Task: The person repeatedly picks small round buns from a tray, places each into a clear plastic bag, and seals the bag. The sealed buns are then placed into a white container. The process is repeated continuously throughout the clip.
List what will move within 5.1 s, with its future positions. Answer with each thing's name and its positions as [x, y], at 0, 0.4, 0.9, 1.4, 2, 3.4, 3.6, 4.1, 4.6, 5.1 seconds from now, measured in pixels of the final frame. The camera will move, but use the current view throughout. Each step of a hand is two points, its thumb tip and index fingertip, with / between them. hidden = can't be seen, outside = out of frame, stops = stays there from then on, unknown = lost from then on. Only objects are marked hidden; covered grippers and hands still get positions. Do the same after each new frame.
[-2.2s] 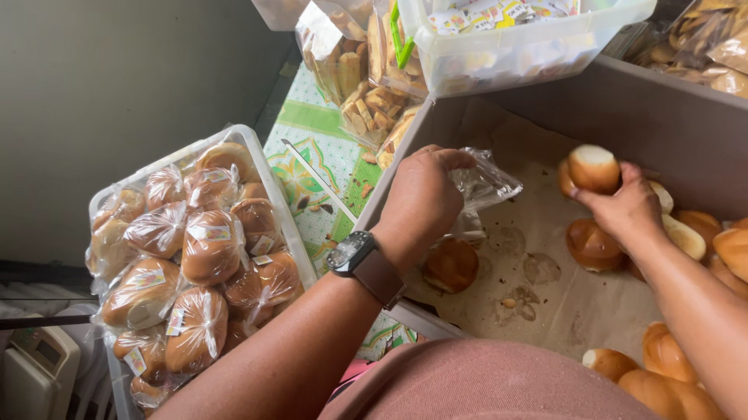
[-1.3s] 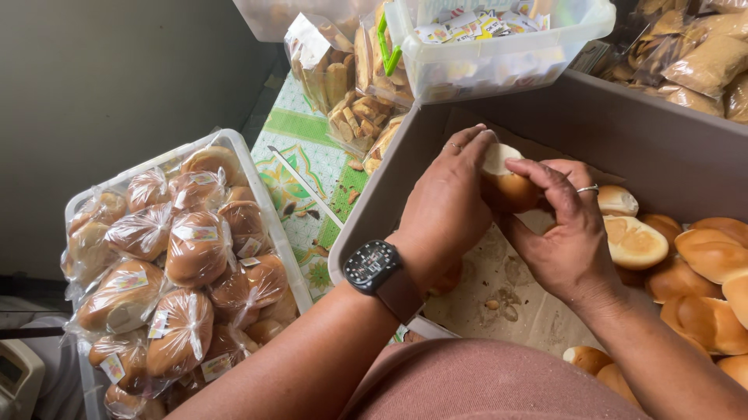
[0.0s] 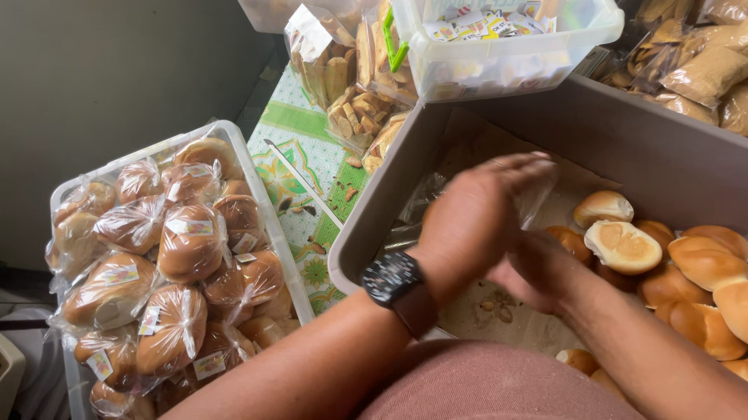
small round bun: hidden hidden hidden [417, 244] [419, 214] [582, 192] [566, 165] [524, 189] hidden hidden
clear plastic bag: [528, 201] [459, 205] [450, 204] [446, 194] [451, 179] [570, 190] [562, 167] [521, 189] [555, 157] [539, 149]
left hand: [511, 205]/[547, 163] [425, 205]/[454, 163] [422, 215]/[444, 169] [414, 190]/[435, 146] [448, 162]/[467, 102] [518, 74]/[475, 98] [502, 32]/[474, 61] [515, 126]/[521, 74] [544, 161]/[579, 104] [527, 139]/[569, 56]
right hand: [487, 223]/[480, 210] [591, 29]/[574, 30] [526, 30]/[513, 17] outside [497, 148]/[501, 136] [700, 21]/[665, 61] outside/[667, 53] [591, 117]/[588, 82] [569, 161]/[548, 151] [591, 139]/[570, 127]

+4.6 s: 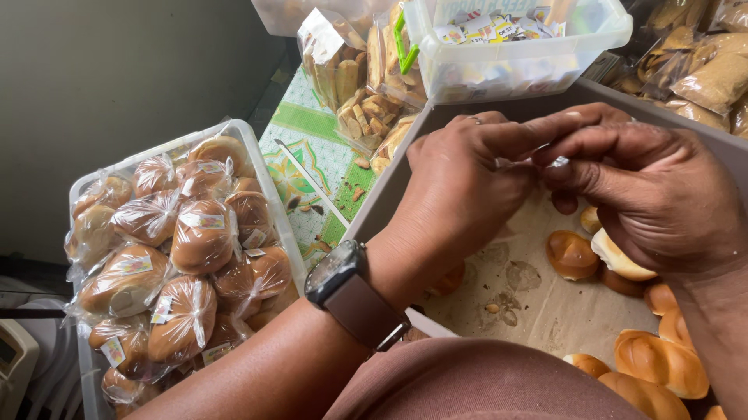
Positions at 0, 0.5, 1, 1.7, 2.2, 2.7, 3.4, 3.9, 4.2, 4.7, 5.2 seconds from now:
small round bun: hidden hidden hidden hidden [552, 172] [503, 193] hidden hidden hidden hidden [536, 192]
clear plastic bag: [554, 166] [538, 158] [532, 172] [536, 156] [547, 173] [506, 193] [544, 188] [533, 161] [526, 180] [532, 173] [537, 190]
left hand: [543, 169]/[577, 115] [526, 148]/[566, 70] [527, 154]/[560, 113] [533, 178]/[524, 183] [515, 165]/[502, 174] [513, 139]/[522, 152] [519, 154]/[530, 71] [530, 149]/[549, 105] [517, 164]/[519, 142] [529, 175]/[526, 173] [526, 200]/[515, 187]
right hand: [567, 170]/[547, 160] [588, 149]/[569, 137] [561, 160]/[543, 161] [557, 167]/[535, 173] [579, 182]/[566, 199] [598, 160]/[572, 169] [539, 161]/[534, 155] [554, 144]/[541, 150] [548, 173]/[530, 176] [556, 169]/[528, 170] [567, 159]/[579, 150]

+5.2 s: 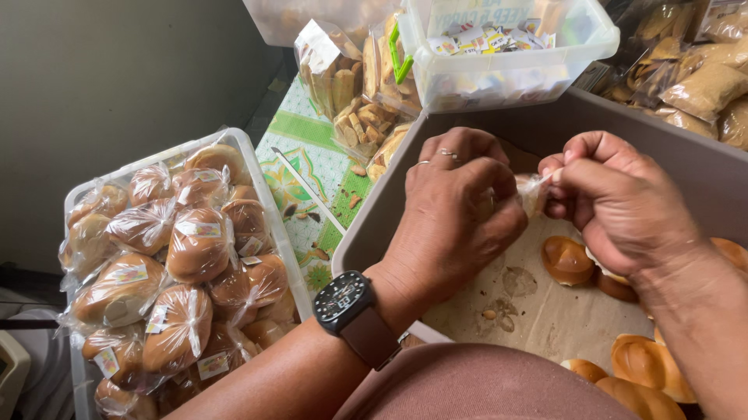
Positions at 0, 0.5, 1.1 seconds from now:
small round bun: [529, 196] [224, 117] [143, 275]
clear plastic bag: [531, 194] [224, 115] [145, 273]
left hand: [520, 204]/[509, 191] [256, 139]/[223, 95] [136, 204]/[112, 200]
right hand: [560, 163]/[572, 154] [560, 168]/[544, 160] [570, 181]/[557, 179]

